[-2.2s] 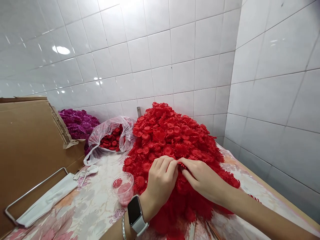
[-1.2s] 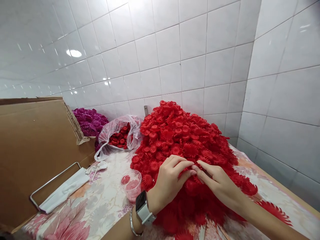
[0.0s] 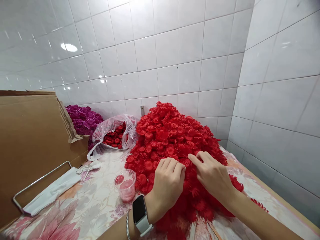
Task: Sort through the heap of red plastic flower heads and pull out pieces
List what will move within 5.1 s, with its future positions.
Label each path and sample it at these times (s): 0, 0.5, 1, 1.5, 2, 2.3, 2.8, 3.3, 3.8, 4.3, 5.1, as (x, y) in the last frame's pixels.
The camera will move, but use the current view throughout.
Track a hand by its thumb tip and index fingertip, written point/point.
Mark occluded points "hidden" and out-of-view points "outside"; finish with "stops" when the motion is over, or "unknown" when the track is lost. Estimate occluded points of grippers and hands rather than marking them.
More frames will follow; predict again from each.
red plastic flower head: hidden (196, 158) (185, 164) (188, 165) (187, 166) (184, 166) (189, 173) (184, 162) hidden hidden hidden
red plastic flower head: hidden hidden hidden hidden hidden hidden hidden hidden (202, 150) (186, 165) (191, 165)
left hand: (183, 167)/(184, 172) (168, 160)/(171, 153) (180, 165)/(185, 167) (183, 167)/(186, 167) (185, 167)/(188, 170) (183, 164)/(182, 167) (185, 169)/(187, 176) (174, 162)/(179, 166) (160, 156)/(164, 155) (182, 166)/(184, 169) (190, 169)/(192, 169)
right hand: (201, 162)/(189, 159) (195, 157)/(187, 152) (186, 168)/(181, 171) (186, 164)/(196, 181) (186, 164)/(192, 183) (185, 169)/(189, 186) (193, 176)/(207, 184) (190, 163)/(192, 171) (207, 151)/(198, 149) (186, 168)/(183, 171) (189, 166)/(200, 181)

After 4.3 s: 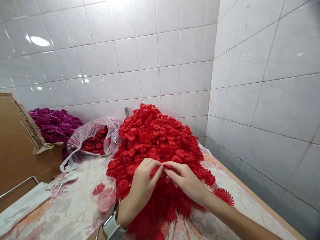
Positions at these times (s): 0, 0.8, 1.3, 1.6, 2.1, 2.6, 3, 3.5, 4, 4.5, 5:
red plastic flower head: (165, 167) (169, 166) (169, 165) (169, 169) (164, 172) (173, 181) hidden hidden hidden hidden hidden
left hand: (162, 168)/(164, 171) (168, 170)/(170, 170) (165, 169)/(167, 168) (169, 172)/(169, 175) (165, 169)/(163, 171) (173, 178)/(167, 181) (147, 170)/(158, 173) (163, 169)/(166, 168) (168, 171)/(170, 168) (160, 166)/(162, 170) (161, 170)/(163, 177)
right hand: (165, 169)/(163, 173) (167, 168)/(177, 181) (166, 166)/(179, 178) (167, 167)/(178, 180) (164, 173)/(175, 185) (179, 179)/(186, 184) (179, 156)/(188, 164) (167, 169)/(171, 179) (167, 167)/(180, 180) (165, 169)/(180, 179) (180, 152)/(178, 159)

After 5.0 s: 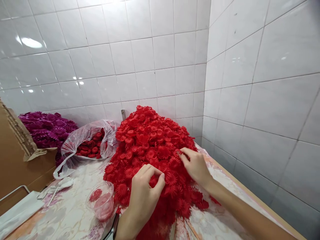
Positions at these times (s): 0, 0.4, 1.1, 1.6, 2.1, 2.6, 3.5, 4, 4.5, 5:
red plastic flower head: (178, 154) (166, 165) (164, 168) (166, 169) (164, 167) (163, 167) (164, 168) hidden hidden hidden
left hand: (160, 173)/(161, 180) (159, 171)/(163, 165) (163, 170)/(162, 179) (167, 171)/(166, 176) (165, 172)/(165, 172) (162, 168)/(161, 172) (161, 169)/(163, 172) (146, 159)/(149, 161) (96, 153)/(99, 155) (101, 156)/(100, 153)
right hand: (177, 154)/(176, 161) (166, 166)/(165, 167) (166, 171)/(168, 168) (172, 167)/(172, 163) (167, 172)/(166, 164) (167, 165)/(169, 160) (167, 169)/(165, 163) (170, 165)/(168, 162) (172, 162)/(169, 163) (171, 160)/(169, 162)

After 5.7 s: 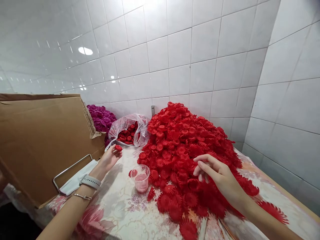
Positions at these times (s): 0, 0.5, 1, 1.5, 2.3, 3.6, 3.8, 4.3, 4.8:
dark red plastic flower head: (118, 148) (136, 154) (175, 161) (170, 161) (164, 161) (142, 201) (143, 198) (143, 195) (155, 192)
left hand: (118, 145)/(120, 147) (134, 144)/(141, 149) (173, 148)/(178, 164) (181, 154)/(179, 150) (164, 152)/(164, 168) (135, 197)/(143, 189) (134, 193)/(143, 186) (138, 192)/(141, 188) (152, 186)/(154, 180)
right hand: (197, 161)/(195, 163) (205, 160)/(203, 162) (208, 160)/(205, 162) (207, 161)/(204, 162) (206, 161)/(204, 163) (113, 174)/(133, 187) (113, 184)/(131, 190) (119, 165)/(134, 181) (149, 179)/(155, 192)

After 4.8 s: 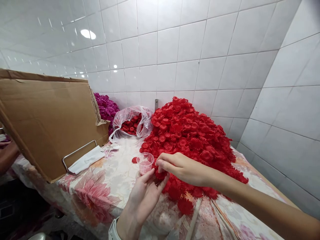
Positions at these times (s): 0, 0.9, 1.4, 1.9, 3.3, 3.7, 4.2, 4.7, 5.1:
dark red plastic flower head: (160, 173) (145, 147) (145, 147) (147, 148) (198, 149) hidden hidden hidden hidden
left hand: (156, 170)/(159, 164) (147, 146)/(151, 142) (147, 148)/(151, 148) (147, 147)/(150, 142) (197, 151)/(197, 149) (192, 161)/(184, 169) (206, 182)/(207, 167) (206, 217)/(202, 203) (197, 154)/(201, 149)
right hand: (157, 162)/(161, 173) (147, 142)/(143, 142) (151, 149)/(145, 147) (150, 154)/(146, 149) (204, 151)/(201, 149) (216, 147)/(208, 140) (221, 147)/(212, 139) (222, 144)/(214, 136) (211, 144)/(202, 140)

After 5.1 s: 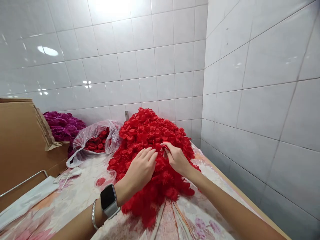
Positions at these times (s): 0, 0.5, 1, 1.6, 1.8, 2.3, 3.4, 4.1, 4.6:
red plastic flower head: hidden hidden hidden hidden hidden (156, 159) (165, 149) (157, 161) (155, 157)
left hand: (154, 161)/(159, 154) (147, 162)/(152, 159) (153, 162)/(154, 161) (149, 161)/(151, 166) (145, 158)/(144, 165) (152, 161)/(154, 159) (150, 159)/(142, 163) (156, 166)/(156, 163) (149, 159)/(150, 163)
right hand: (166, 149)/(160, 146) (157, 151)/(152, 152) (155, 158)/(153, 164) (158, 160)/(151, 154) (175, 143)/(170, 139) (158, 157)/(152, 159) (166, 147)/(161, 147) (153, 157)/(156, 166) (164, 153)/(158, 150)

